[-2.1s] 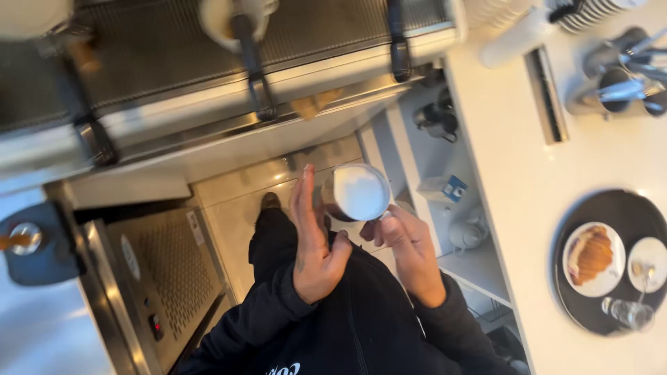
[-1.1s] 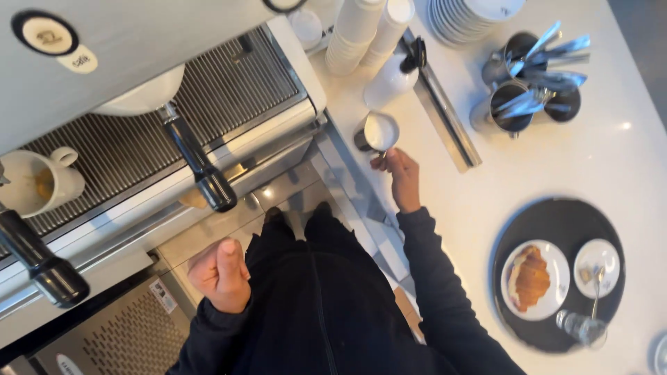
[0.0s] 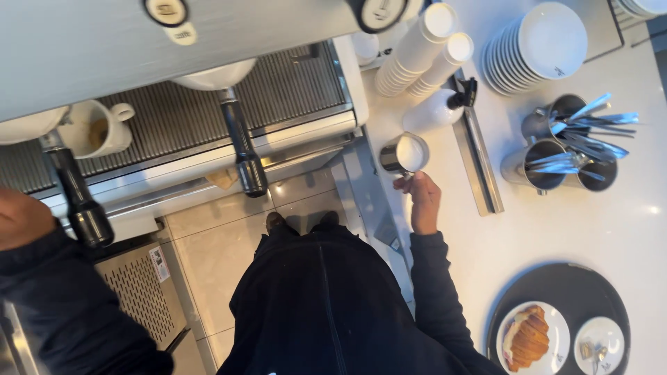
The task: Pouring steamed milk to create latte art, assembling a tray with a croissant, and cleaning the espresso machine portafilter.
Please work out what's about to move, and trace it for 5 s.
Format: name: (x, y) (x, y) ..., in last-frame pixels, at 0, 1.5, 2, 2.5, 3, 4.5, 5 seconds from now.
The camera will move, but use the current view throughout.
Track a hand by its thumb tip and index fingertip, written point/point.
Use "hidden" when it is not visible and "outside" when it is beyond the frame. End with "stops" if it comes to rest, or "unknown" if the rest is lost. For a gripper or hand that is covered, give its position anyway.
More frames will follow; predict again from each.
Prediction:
steel milk pitcher: (404, 154) (405, 166) (405, 166) (405, 166) (405, 166) (406, 195) (395, 197)
white coffee cup: (96, 129) (247, 262) (328, 251) (336, 232) (343, 219) (327, 193) (318, 200)
left hand: outside/(9, 217) (261, 287)/(215, 236) (301, 280)/(288, 230) (301, 272)/(299, 263) (321, 265)/(328, 258) (313, 246)/(321, 243) (315, 254)/(318, 251)
right hand: (420, 174)/(405, 188) (302, 247)/(290, 211) (331, 299)/(330, 208) (333, 275)/(346, 190) (337, 264)/(356, 180) (434, 217)/(458, 198) (427, 212)/(448, 194)

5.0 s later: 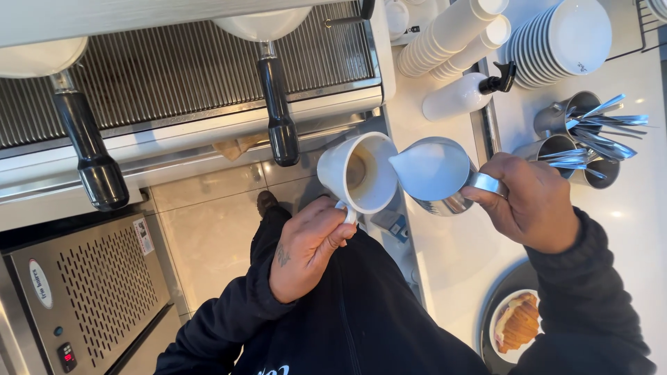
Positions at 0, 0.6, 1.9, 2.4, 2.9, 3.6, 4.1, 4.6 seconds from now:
steel milk pitcher: (436, 175) (449, 184) (455, 191) (446, 202) (451, 179) (459, 188) (442, 180) (445, 185)
right hand: (464, 193)/(488, 176) (484, 210)/(510, 180) (497, 223)/(527, 192) (484, 236)/(505, 196) (493, 206)/(517, 173) (517, 214)/(540, 177) (493, 199)/(514, 166) (478, 197)/(504, 167)

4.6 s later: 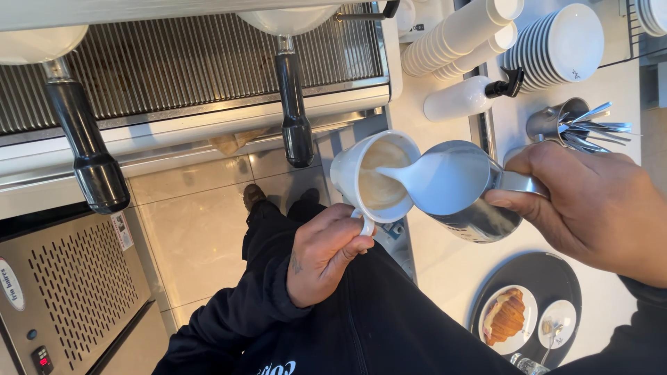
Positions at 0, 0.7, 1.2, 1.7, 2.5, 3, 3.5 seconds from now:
steel milk pitcher: (463, 191) (472, 185) (478, 192) (476, 193) (474, 193) (501, 190) (496, 198)
white coffee cup: (378, 176) (380, 179) (380, 179) (376, 180) (375, 185) (376, 192) (380, 196)
left hand: (370, 243)/(372, 230) (366, 247)/(371, 239) (360, 249)/(368, 249) (360, 252)/(368, 248) (360, 257)/(371, 246) (348, 268)/(363, 265) (349, 271)/(364, 270)
right hand: (493, 203)/(518, 174) (530, 204)/(548, 181) (533, 210)/(551, 184) (519, 211)/(531, 184) (523, 214)/(535, 185) (576, 204)/(571, 176) (567, 220)/(566, 187)

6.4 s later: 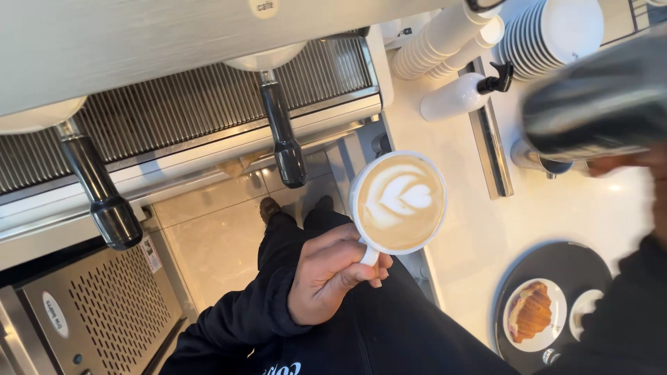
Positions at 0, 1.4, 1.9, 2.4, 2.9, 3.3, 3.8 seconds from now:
steel milk pitcher: (594, 104) (371, 164) stops
white coffee cup: (399, 203) (447, 261) (557, 337) (584, 319) (573, 286) (559, 280) (550, 276)
left hand: (364, 268)/(378, 270) (422, 302)/(418, 308) (544, 357)/(527, 365) (551, 325)/(541, 311) (510, 277)/(501, 269) (515, 267)/(504, 260) (520, 268)/(509, 261)
right hand: (640, 129)/(602, 151) (458, 317)/(561, 243) outside/(654, 336) (584, 338)/(646, 314) (569, 298)/(609, 283) (555, 290)/(587, 277) (548, 286)/(577, 273)

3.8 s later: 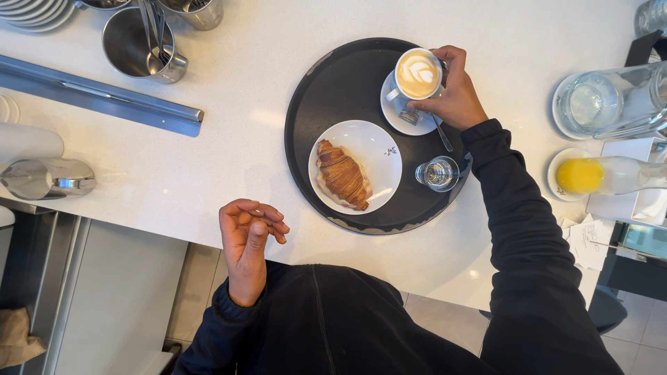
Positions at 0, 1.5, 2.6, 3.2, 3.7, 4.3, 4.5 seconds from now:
white coffee cup: (417, 77) (421, 79) (424, 63) (424, 63) (424, 63) (424, 63) hidden
round black serving tray with croissant plate: (378, 135) (374, 124) (380, 111) (383, 116) (379, 112) (556, 139) (556, 139)
left hand: (258, 221)/(256, 205) (331, 214)/(293, 168) (342, 204)/(299, 154) (343, 208)/(302, 156) (336, 204)/(298, 152) outside outside
right hand: (409, 107)/(437, 54) (416, 111)/(444, 45) (506, 161)/(516, 157) (377, 304)/(389, 314) (350, 322)/(367, 334) outside outside

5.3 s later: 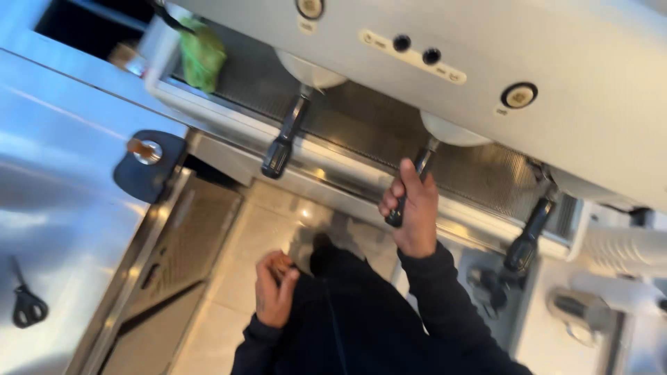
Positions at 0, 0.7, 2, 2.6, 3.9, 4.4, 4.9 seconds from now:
black-handled portafilter: (420, 167) (395, 131) (388, 113) (388, 118) (151, 122) outside (115, 18)
left hand: (292, 262)/(279, 248) (255, 209)/(245, 184) (199, 194)/(191, 173) (199, 195)/(193, 175) (151, 218)/(131, 202) (60, 173)/(40, 159) (24, 138)/(14, 128)
right hand: (407, 154)/(407, 168) (397, 106)/(387, 117) (362, 84)/(359, 101) (350, 101)/(351, 115) (138, 134)/(143, 150) (40, 8)/(51, 4) (58, 39)/(72, 40)

